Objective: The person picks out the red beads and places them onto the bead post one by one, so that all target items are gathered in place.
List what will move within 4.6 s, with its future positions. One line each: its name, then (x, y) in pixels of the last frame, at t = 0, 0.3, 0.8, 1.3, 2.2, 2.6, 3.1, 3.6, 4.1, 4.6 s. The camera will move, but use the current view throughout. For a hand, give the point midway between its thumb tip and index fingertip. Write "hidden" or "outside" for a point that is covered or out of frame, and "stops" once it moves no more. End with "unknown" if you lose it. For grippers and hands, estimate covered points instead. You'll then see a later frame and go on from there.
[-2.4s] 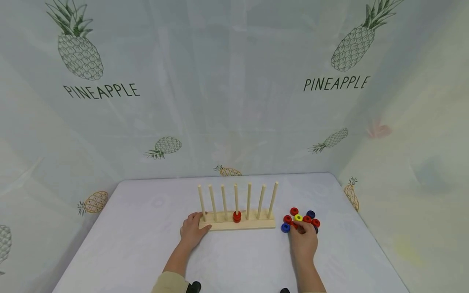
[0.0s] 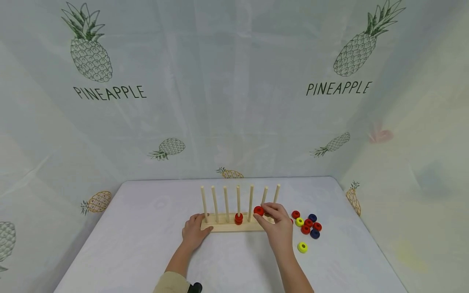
red bead: (259, 211) (256, 208) (248, 201) (242, 194) (240, 188) stops
right hand: (259, 212) (254, 210) (246, 204) (240, 197) (239, 190) stops

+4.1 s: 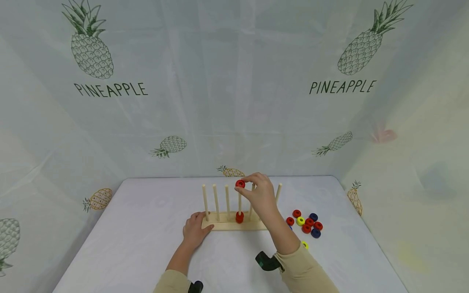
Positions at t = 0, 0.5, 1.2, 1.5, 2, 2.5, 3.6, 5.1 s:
red bead: (240, 184) (240, 184) (240, 185) (240, 185) (239, 185) (240, 185) (240, 212) (240, 212)
right hand: (238, 187) (238, 187) (238, 188) (238, 188) (238, 188) (238, 189) (240, 188) (281, 208)

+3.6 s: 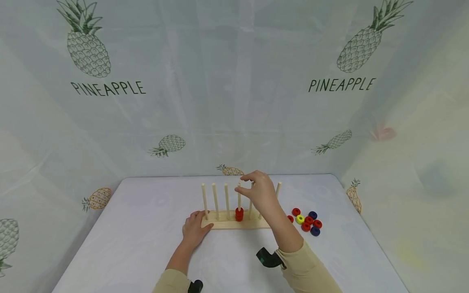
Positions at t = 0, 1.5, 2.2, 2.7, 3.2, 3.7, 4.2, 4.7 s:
right hand: (239, 187) (280, 207) (292, 217) (293, 219) (293, 221) stops

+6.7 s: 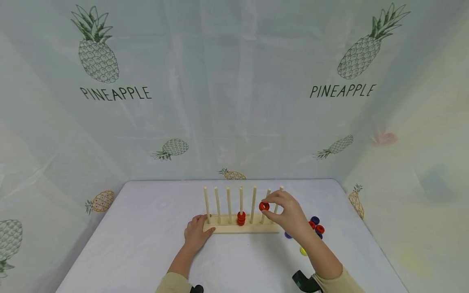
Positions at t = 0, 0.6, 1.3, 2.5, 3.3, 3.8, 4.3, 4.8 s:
red bead: (264, 206) (254, 198) (248, 190) (242, 187) stops
right hand: (264, 212) (254, 202) (248, 194) (241, 191) stops

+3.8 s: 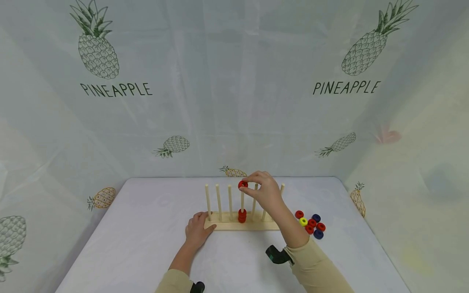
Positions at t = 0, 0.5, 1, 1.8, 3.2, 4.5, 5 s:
red bead: (243, 185) (242, 186) (242, 187) (242, 209) stops
right hand: (242, 187) (242, 189) (241, 190) (244, 189) (264, 200) (285, 220) (289, 226)

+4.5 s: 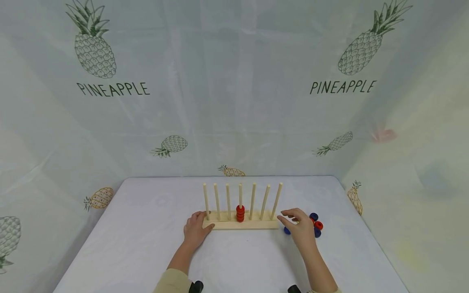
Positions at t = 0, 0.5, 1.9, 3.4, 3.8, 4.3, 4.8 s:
right hand: (282, 218) (287, 225) (303, 233) (311, 230) (311, 231) (309, 231) (303, 229)

